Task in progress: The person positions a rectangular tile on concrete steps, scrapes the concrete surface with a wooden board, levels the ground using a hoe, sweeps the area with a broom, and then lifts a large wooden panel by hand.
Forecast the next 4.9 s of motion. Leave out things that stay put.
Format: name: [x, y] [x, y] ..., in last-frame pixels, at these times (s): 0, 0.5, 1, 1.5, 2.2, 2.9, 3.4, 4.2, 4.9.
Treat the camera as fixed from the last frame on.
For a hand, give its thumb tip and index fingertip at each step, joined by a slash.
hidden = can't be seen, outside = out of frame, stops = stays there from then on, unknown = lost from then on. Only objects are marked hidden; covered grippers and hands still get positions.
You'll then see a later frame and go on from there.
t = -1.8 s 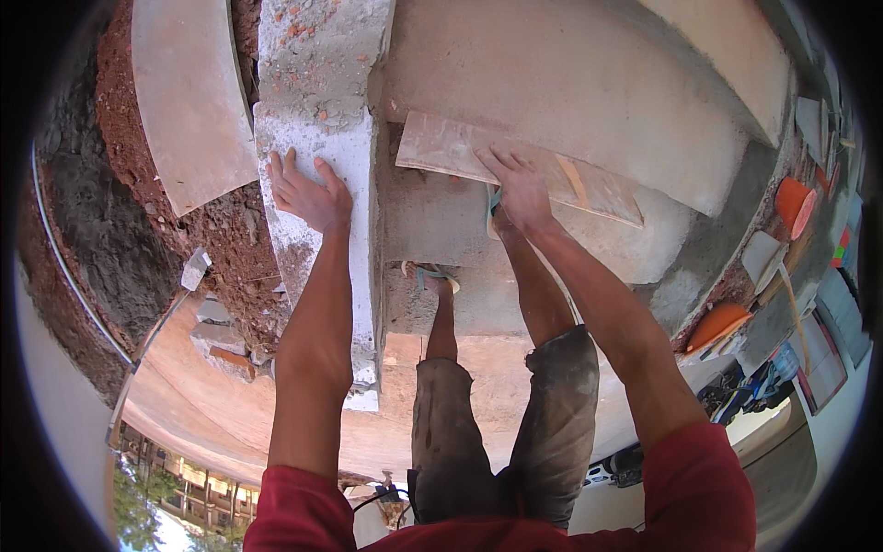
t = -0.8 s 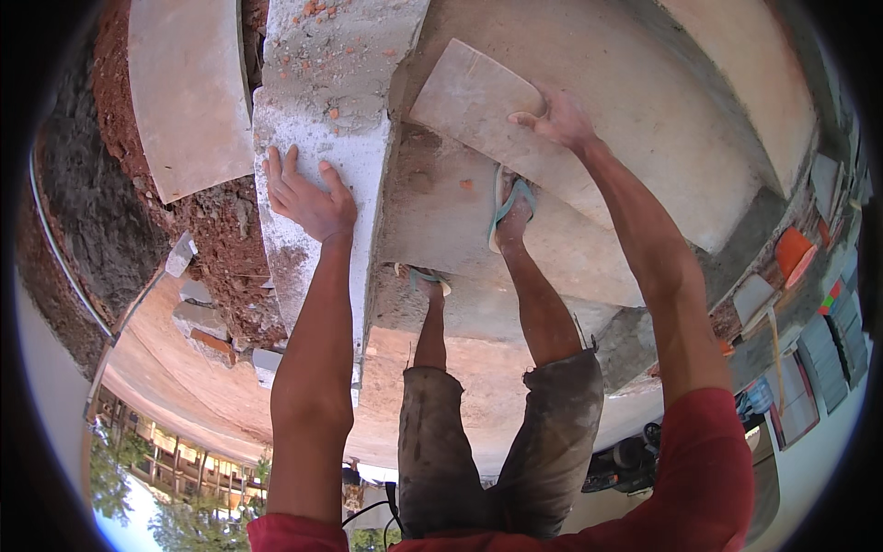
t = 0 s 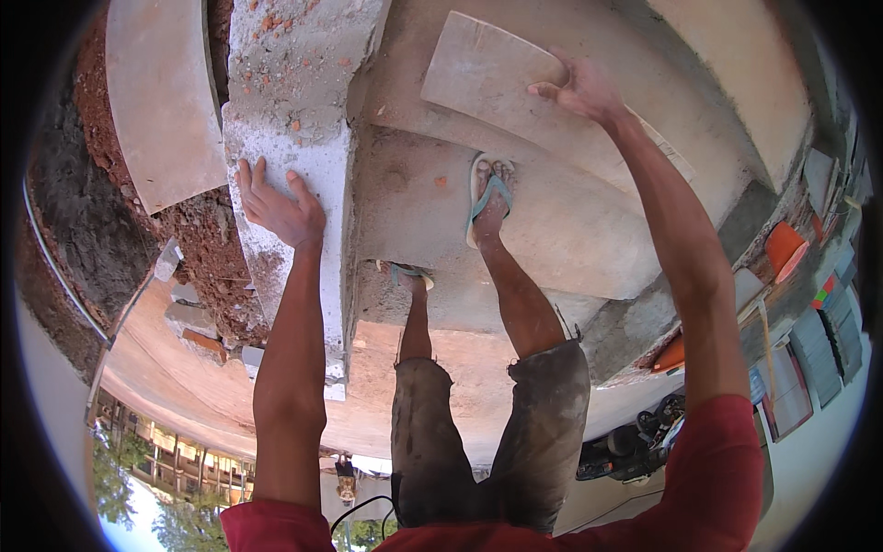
rectangular beige tile: [559, 117] [526, 124] [525, 134] [554, 103] outside [575, 11] [539, 154] outside outside
left hand: [293, 170]/[262, 158] [297, 163]/[263, 151] [296, 167]/[264, 154] [298, 162]/[265, 150] [297, 168]/[264, 156] [296, 170]/[262, 159] [300, 167]/[269, 156] [313, 211]/[291, 191] [471, 385]/[439, 358]
right hand: [530, 88]/[541, 51] [506, 97]/[509, 61] [501, 106]/[507, 71] [520, 87]/[524, 55] outside [543, 21]/outside [497, 174]/[462, 142] outside outside

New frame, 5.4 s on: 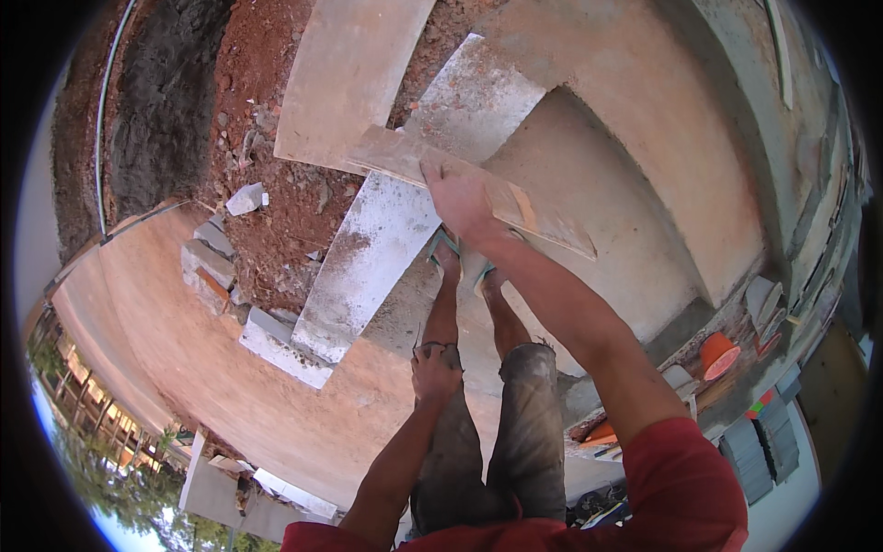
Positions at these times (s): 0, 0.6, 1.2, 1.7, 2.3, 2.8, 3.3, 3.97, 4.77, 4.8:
rectangular beige tile: [486, 190] [450, 191] [571, 192] [547, 283] [549, 271] [521, 270] [501, 270] [506, 260] [501, 265] [500, 267]
left hand: [455, 370]/[443, 349] [445, 364]/[433, 343] [443, 364]/[434, 344] [426, 355]/[417, 343] [366, 262]/[357, 246] stops
right hand: [452, 182]/[445, 159] [429, 202]/[417, 174] [579, 219]/[574, 192] [516, 293]/[506, 277] [542, 272]/[538, 249] [508, 261]/[501, 240] [478, 264]/[468, 243] [478, 252]/[467, 234] [473, 252]/[467, 230] [469, 254]/[463, 233]

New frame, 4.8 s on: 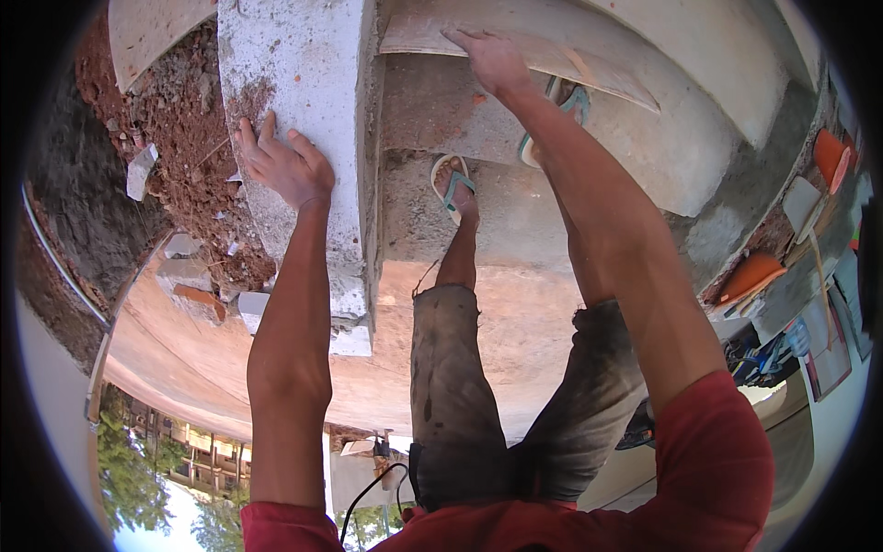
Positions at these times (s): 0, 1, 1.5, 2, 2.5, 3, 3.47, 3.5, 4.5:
rectangular beige tile: [535, 55] [511, 176] [560, 122] [545, 151] [508, 179] [501, 117] [501, 122] [505, 122] [517, 114]
right hand: [476, 58]/[447, 30] [456, 182]/[443, 156] [519, 108]/[511, 81] [505, 140]/[501, 106] [478, 184]/[461, 153] [465, 80]/[454, 42] [461, 117]/[438, 86] [464, 117]/[441, 88] [460, 145]/[441, 127]

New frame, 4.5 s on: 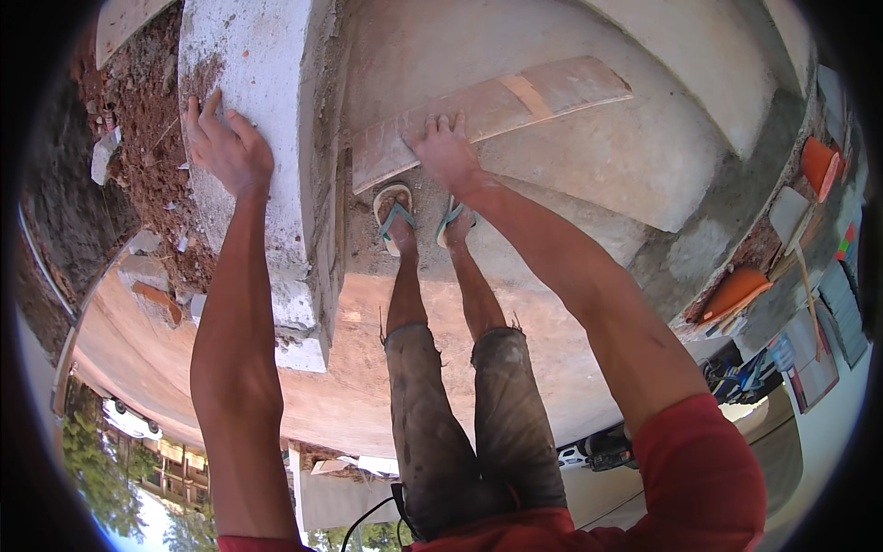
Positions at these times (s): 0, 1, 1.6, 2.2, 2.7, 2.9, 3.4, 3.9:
rectangular beige tile: [490, 110] [551, 284] [624, 257] [500, 150] [473, 234] [506, 296] [649, 339] [613, 343]
left hand: [232, 110]/[218, 91] [249, 120]/[224, 106] [439, 348]/[432, 335] [421, 351]/[413, 339] [431, 357]/[411, 343] [425, 367]/[396, 339] [330, 328]/[316, 299] [589, 372]/[572, 346]
right hand: [426, 141]/[408, 122] [547, 313]/[541, 287] [618, 285]/[627, 269] [509, 172]/[503, 144] [476, 239]/[455, 221] [534, 303]/[517, 282] [631, 355]/[631, 347] [597, 365]/[599, 353]

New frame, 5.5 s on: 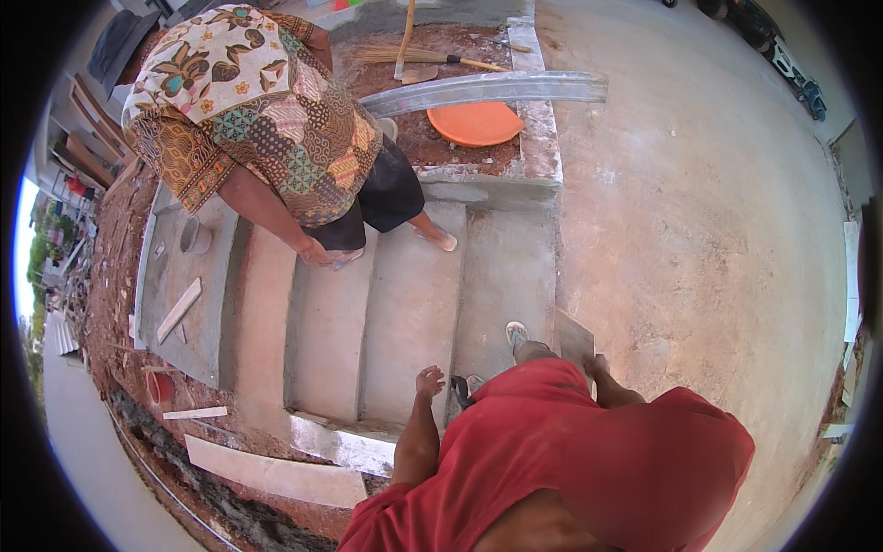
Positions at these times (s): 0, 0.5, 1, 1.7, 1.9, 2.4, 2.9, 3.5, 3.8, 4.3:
rectangular beige tile: [574, 342] [579, 319] [583, 320] [585, 319] [593, 302] [592, 213] [482, 114] [433, 83] [431, 79] [431, 89]
left hand: [440, 369]/[438, 366] [467, 328]/[467, 322] [466, 319]/[465, 318] [480, 297]/[479, 306] [478, 296]/[477, 304] [469, 239]/[471, 243] [456, 237]/[456, 238] [503, 246]/[498, 248] [485, 258]/[482, 262] [487, 242]/[485, 243]
right hand: [580, 357]/[590, 358] [593, 324]/[597, 323] [595, 324]/[600, 327] [602, 319]/[605, 322] [607, 304]/[610, 306] [598, 192]/[603, 193] [505, 75]/[498, 69] [453, 50]/[443, 47] [440, 70]/[431, 61] [563, 207]/[566, 211]

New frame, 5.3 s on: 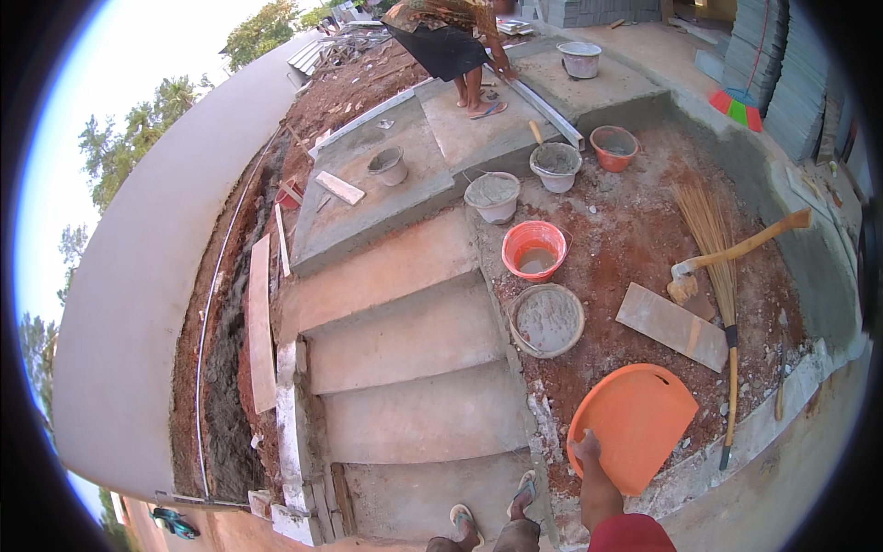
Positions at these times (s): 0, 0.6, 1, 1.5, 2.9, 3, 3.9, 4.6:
wooden-handled hoe: [741, 248] [741, 248] [741, 248] [741, 248] [710, 349] [691, 354] [572, 367] [377, 498]
left hand: [434, 532]/[420, 520] outside outside/[431, 549] [439, 514]/[442, 509] [436, 508]/[435, 504] [435, 504]/[433, 500] [410, 548]/[413, 544] [314, 511]/[347, 516]
right hand: [567, 443]/[587, 430] [595, 468]/[609, 456] [609, 496]/[623, 482] [570, 534]/[589, 524] [707, 357]/[709, 355] [688, 366]/[691, 364] [546, 391]/[548, 394] [350, 500]/[352, 501]

